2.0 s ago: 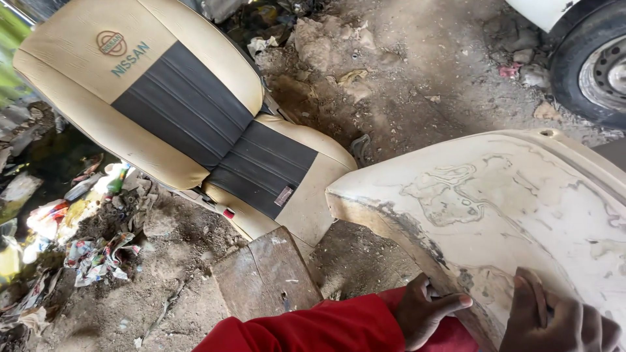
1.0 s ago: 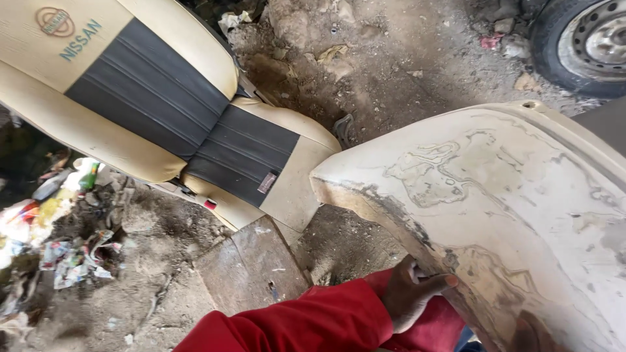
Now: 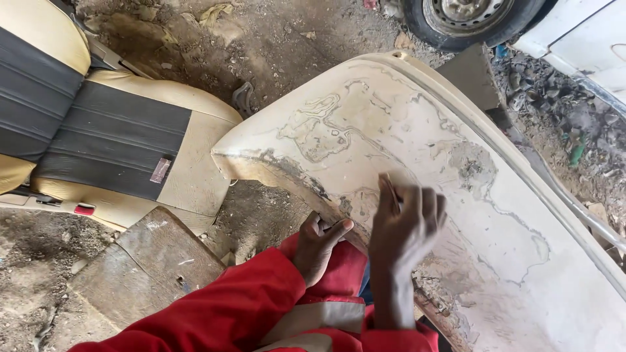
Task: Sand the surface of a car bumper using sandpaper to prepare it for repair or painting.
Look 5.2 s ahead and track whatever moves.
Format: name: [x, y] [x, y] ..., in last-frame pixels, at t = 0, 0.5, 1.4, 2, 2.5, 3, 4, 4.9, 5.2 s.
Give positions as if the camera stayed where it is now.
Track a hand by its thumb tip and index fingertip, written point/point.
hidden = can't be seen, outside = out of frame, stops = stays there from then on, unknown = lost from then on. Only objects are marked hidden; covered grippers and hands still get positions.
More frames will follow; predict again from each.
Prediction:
folded brown sandpaper: [394, 193] [419, 253] [398, 202] [413, 238] [417, 242] [398, 194] [417, 252] [409, 244] [389, 200]
left hand: [349, 223]/[337, 208] [349, 223]/[344, 214] [346, 227]/[336, 216] [351, 226]/[339, 225] [349, 226]/[339, 226] [342, 230]/[333, 217] [349, 224]/[342, 214] [350, 225]/[343, 216] [347, 222]/[329, 230]
right hand: [382, 179]/[395, 194] [403, 237]/[418, 262] [383, 185]/[399, 206] [398, 221]/[413, 243] [398, 228]/[414, 248] [382, 180]/[398, 198] [403, 234]/[416, 263] [393, 227]/[407, 249] [376, 187]/[390, 205]

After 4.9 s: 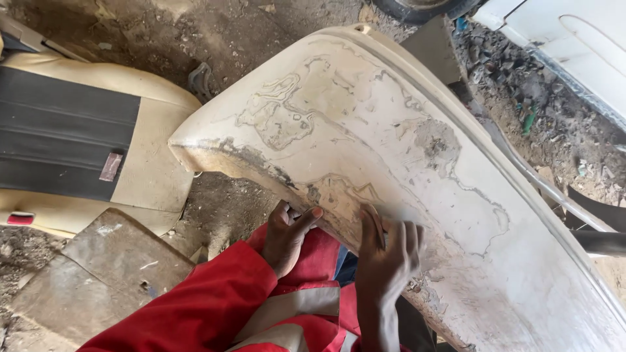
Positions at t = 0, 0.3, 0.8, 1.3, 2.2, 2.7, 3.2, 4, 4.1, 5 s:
folded brown sandpaper: [378, 226] [355, 182] [377, 209] [385, 232] [381, 229] [361, 237] [378, 295] [393, 273] [380, 274] [393, 277]
left hand: [318, 211]/[312, 201] [316, 208]/[299, 217] [310, 212]/[293, 217] [316, 212]/[305, 212] [317, 214]/[309, 210] [315, 212]/[310, 208] [313, 213]/[309, 202] [315, 214]/[311, 201] [315, 214]/[311, 204] [321, 216]/[303, 225]
right hand: [362, 209]/[376, 231] [342, 171]/[357, 188] [368, 197]/[377, 213] [370, 218]/[384, 235] [367, 213]/[381, 232] [347, 217]/[359, 245] [371, 286]/[375, 311] [395, 267]/[393, 281] [379, 266]/[371, 253] [393, 269]/[392, 284]

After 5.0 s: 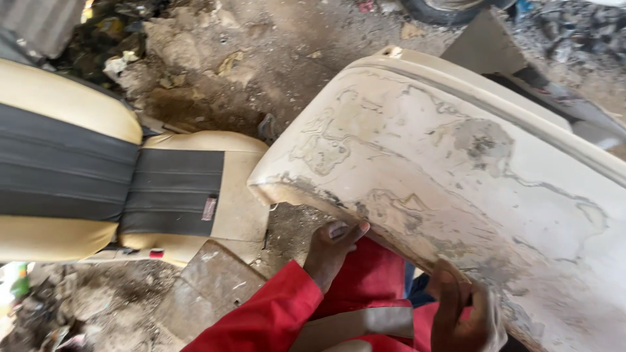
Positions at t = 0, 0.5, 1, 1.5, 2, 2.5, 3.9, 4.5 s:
folded brown sandpaper: [451, 285] [446, 273] [451, 270] [450, 266] [441, 272] [445, 271] [424, 223] [431, 225]
left hand: [366, 226]/[352, 237] [430, 299]/[440, 290] unknown
right hand: [450, 275]/[453, 293] [447, 262]/[454, 282] [447, 264]/[458, 288] [442, 255]/[448, 273] [437, 265]/[441, 276] [443, 261]/[450, 293] [408, 212]/[422, 224] [419, 216]/[435, 227]

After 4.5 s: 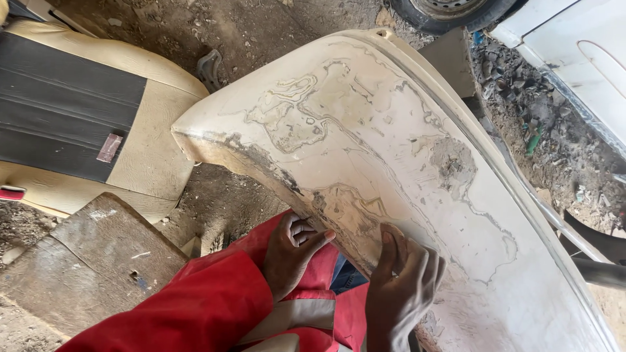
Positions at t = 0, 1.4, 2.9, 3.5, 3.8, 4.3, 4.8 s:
folded brown sandpaper: [398, 246] [409, 241] [401, 262] [388, 215] [395, 251] [377, 229] [378, 212]
right hand: [389, 235]/[400, 248] [395, 222]/[408, 245] [389, 246]/[402, 268] [376, 200]/[391, 220] [383, 235]/[397, 256] [366, 214]/[377, 234] [367, 199]/[381, 223]

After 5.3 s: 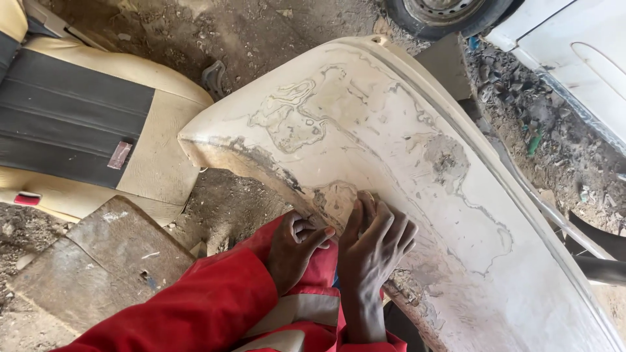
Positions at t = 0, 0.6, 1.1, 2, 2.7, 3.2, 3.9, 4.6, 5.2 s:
folded brown sandpaper: [367, 209] [393, 258] [381, 211] [390, 250] [393, 253] [378, 203] [375, 193] [391, 193] [393, 194]
right hand: [360, 202]/[374, 207] [382, 240]/[389, 247] [369, 197]/[382, 212] [375, 233]/[388, 251] [380, 237]/[388, 257] [364, 189]/[378, 211] [363, 179]/[376, 196] [376, 180]/[389, 193] [381, 177]/[390, 189]

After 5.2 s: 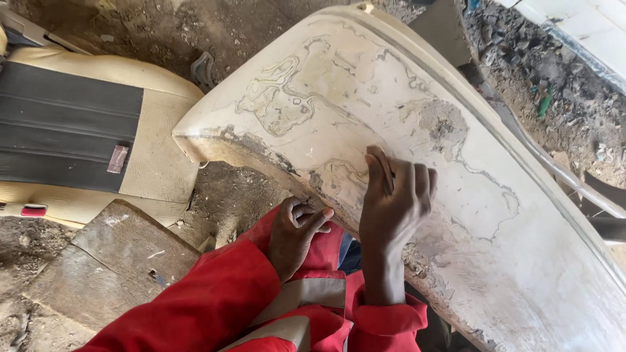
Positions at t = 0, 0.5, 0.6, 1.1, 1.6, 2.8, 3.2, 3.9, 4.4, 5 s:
folded brown sandpaper: [383, 169] [426, 228] [427, 227] [427, 233] [425, 206] [410, 167] [420, 237] [419, 234] [412, 195] [411, 176]
right hand: [368, 152]/[379, 165] [405, 212]/[418, 228] [405, 212]/[429, 219] [404, 215]/[415, 231] [392, 186]/[418, 205] [384, 147]/[403, 166] [405, 217]/[417, 243] [401, 215]/[418, 240] [390, 177]/[412, 196] [388, 156]/[412, 176]

